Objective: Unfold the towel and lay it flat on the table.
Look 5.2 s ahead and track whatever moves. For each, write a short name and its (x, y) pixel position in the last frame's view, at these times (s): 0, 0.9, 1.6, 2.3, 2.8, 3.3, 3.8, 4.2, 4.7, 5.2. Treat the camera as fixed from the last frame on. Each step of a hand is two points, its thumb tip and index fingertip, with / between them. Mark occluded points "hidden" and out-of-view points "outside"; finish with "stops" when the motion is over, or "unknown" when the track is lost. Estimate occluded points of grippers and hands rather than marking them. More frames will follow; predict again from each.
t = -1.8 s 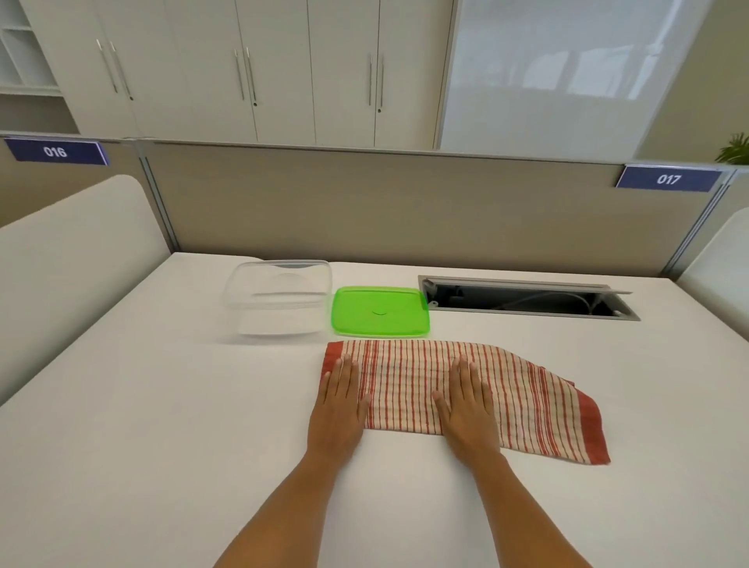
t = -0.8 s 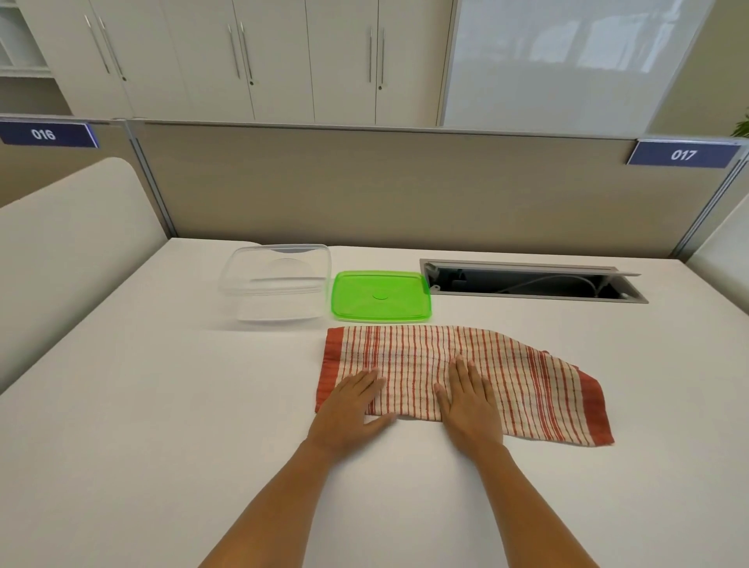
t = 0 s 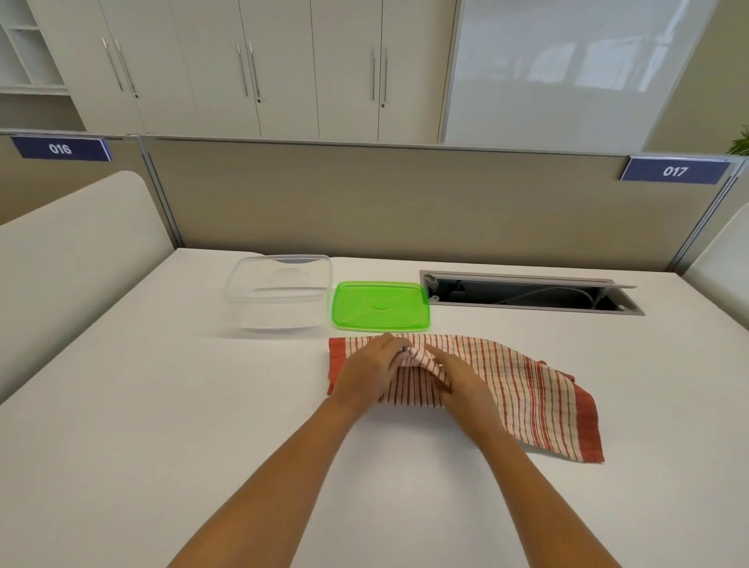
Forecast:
red and white striped towel: (456, 381) (444, 345) (487, 315) (463, 293) (422, 332) (413, 342) (410, 344) (408, 343) (424, 324) (479, 228)
left hand: (405, 351)/(407, 342) (396, 242)/(404, 231) (364, 315)/(367, 310) (240, 167)/(264, 177) (374, 160)/(368, 160) (399, 172)/(405, 165) (403, 165)/(417, 162) (402, 169)/(416, 169) (408, 195)/(410, 179) (447, 269)/(444, 256)
right hand: (437, 384)/(429, 348) (498, 254)/(504, 224) (547, 153)/(551, 146) (715, 137)/(694, 148) (488, 170)/(497, 161) (424, 169)/(411, 156) (414, 163)/(422, 150) (416, 168)/(415, 146) (450, 131)/(445, 122) (491, 1)/outside

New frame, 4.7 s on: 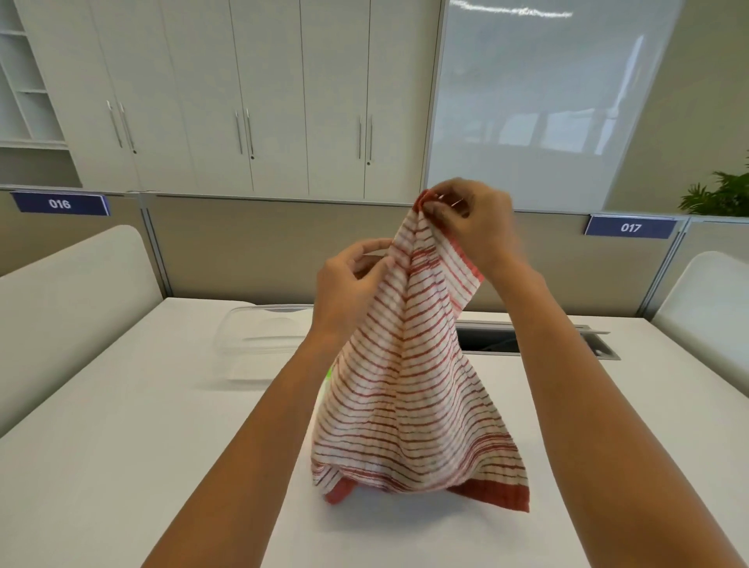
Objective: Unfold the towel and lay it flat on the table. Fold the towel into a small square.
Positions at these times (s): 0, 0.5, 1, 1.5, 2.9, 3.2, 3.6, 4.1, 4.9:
red and white striped towel: (412, 375) (459, 286) (445, 293) (437, 323) (402, 416) (399, 452) (397, 445) (400, 444) (399, 453)
left hand: (395, 256)/(396, 242) (432, 322)/(429, 310) (388, 323)/(387, 326) (288, 336)/(296, 337) (272, 333)/(273, 330) (282, 380)/(280, 369) (281, 407)/(271, 400) (273, 460)/(268, 460) (359, 434)/(353, 404)
right hand: (430, 202)/(425, 194) (458, 108)/(457, 98) (492, 123)/(494, 113) (559, 191)/(560, 185) (531, 336)/(535, 340) (511, 390)/(510, 392) (508, 413)/(518, 417) (528, 467)/(535, 470) (422, 438)/(434, 411)

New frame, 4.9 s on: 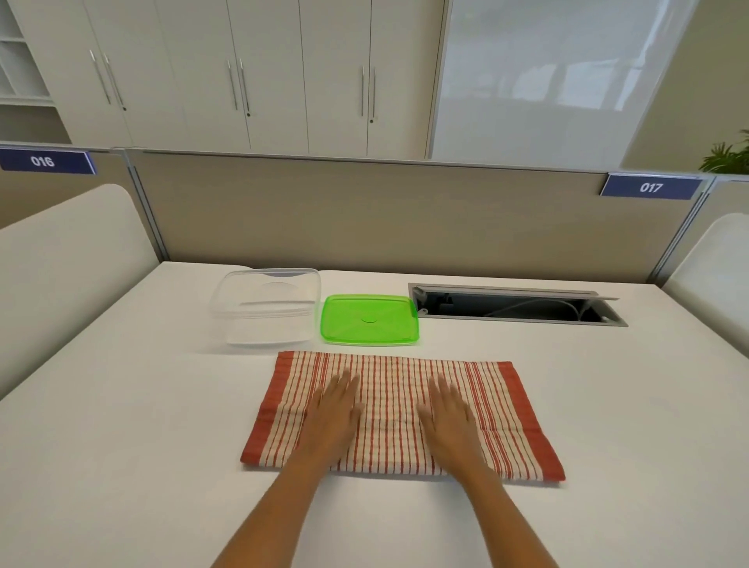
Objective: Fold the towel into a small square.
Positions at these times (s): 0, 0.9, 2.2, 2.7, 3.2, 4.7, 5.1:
red and white striped towel: (398, 416) (400, 414) (342, 402) (331, 411) (328, 410) (333, 412) (335, 409)
left hand: (359, 398)/(353, 368) (273, 389)/(269, 384) (298, 345)/(303, 342) (278, 361)/(279, 352) (284, 359)/(283, 350) (287, 370)/(276, 366) (278, 394)/(269, 385)
right hand: (422, 402)/(435, 376) (515, 390)/(518, 401) (287, 381)/(280, 362) (257, 455)/(250, 437) (375, 396)/(389, 368) (373, 374)/(386, 359) (365, 458)/(352, 436)

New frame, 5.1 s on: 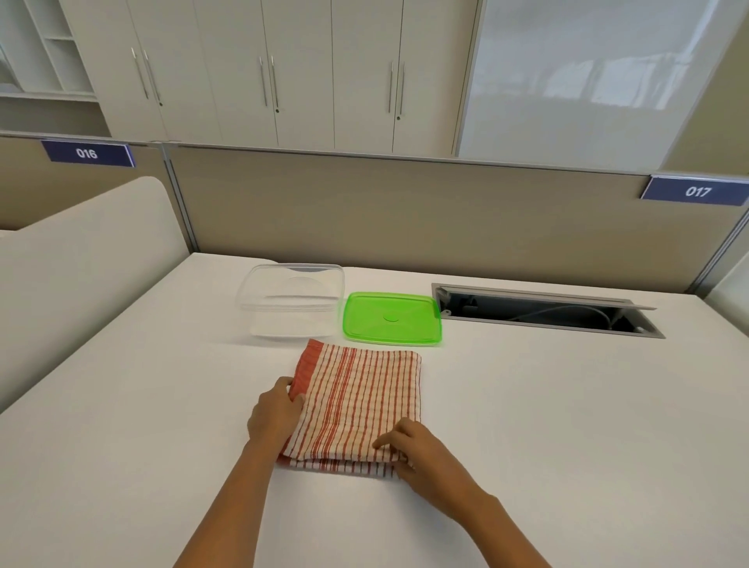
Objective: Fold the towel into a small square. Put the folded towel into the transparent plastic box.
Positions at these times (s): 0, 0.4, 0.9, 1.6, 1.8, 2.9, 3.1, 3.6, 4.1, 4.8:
red and white striped towel: (356, 406) (358, 417) (364, 416) (362, 412) (343, 406) (334, 418) (341, 409) (345, 386) (334, 370) (325, 318)
left hand: (301, 389)/(291, 379) (300, 392)/(292, 388) (313, 386)/(302, 398) (322, 385)/(323, 387) (319, 386)/(325, 387) (343, 378)/(353, 358) (354, 373)/(371, 355) (343, 376)/(363, 337) (321, 348)/(370, 333) (274, 296)/(274, 298)
right hand: (385, 458)/(373, 435) (387, 458)/(386, 447) (411, 415)/(417, 410) (397, 366)/(401, 357) (343, 371)/(343, 357) (352, 378)/(354, 339) (368, 371)/(370, 350) (397, 363)/(391, 341) (393, 367)/(389, 356) (389, 310)/(394, 298)

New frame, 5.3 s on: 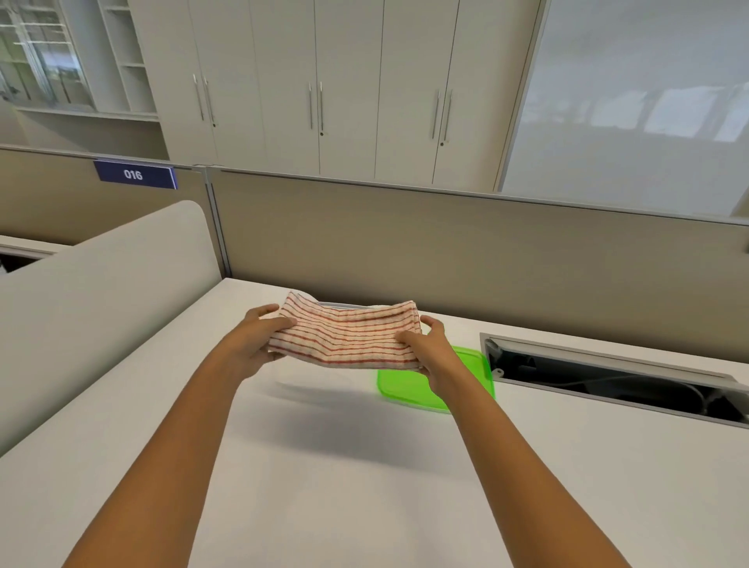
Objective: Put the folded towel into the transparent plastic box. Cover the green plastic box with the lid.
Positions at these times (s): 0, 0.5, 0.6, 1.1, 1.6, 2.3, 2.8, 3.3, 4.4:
red and white striped towel: (346, 335) (329, 321) (328, 325) (326, 337) stops
green plastic lid: (431, 381) (431, 381) (431, 381) (431, 381) (431, 381) (433, 371) (462, 374) (411, 331) (330, 330)
left hand: (294, 323)/(284, 310) (284, 300)/(291, 298) (286, 302)/(295, 301) (307, 327)/(301, 304) (301, 343)/(303, 331) (316, 329)/(321, 321) (327, 333)/(333, 324) (350, 297)/(358, 311) (279, 314)/(278, 312)
right hand: (399, 336)/(416, 319) (371, 318)/(368, 308) (367, 318)/(363, 310) (360, 325)/(359, 311) (352, 346)/(352, 344) (435, 409)/(433, 397) (475, 385)/(468, 373) (432, 290)/(433, 270) (374, 333)/(385, 331)

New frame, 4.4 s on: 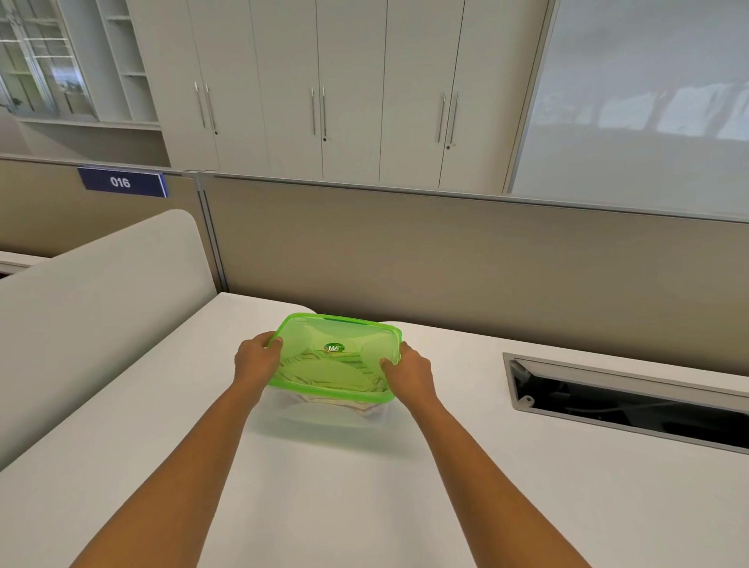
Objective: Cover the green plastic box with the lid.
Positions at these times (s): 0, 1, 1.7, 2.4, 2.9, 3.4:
left hand: (276, 338)/(276, 334) (275, 337)/(259, 349) (278, 344)/(266, 354) (279, 343)/(267, 354) (271, 334)/(266, 351) (260, 360)/(255, 357)
right hand: (385, 359)/(397, 355) (383, 355)/(400, 344) (383, 355)/(397, 348) (394, 346)/(392, 353) (391, 341)/(403, 349) (398, 385)/(402, 376)

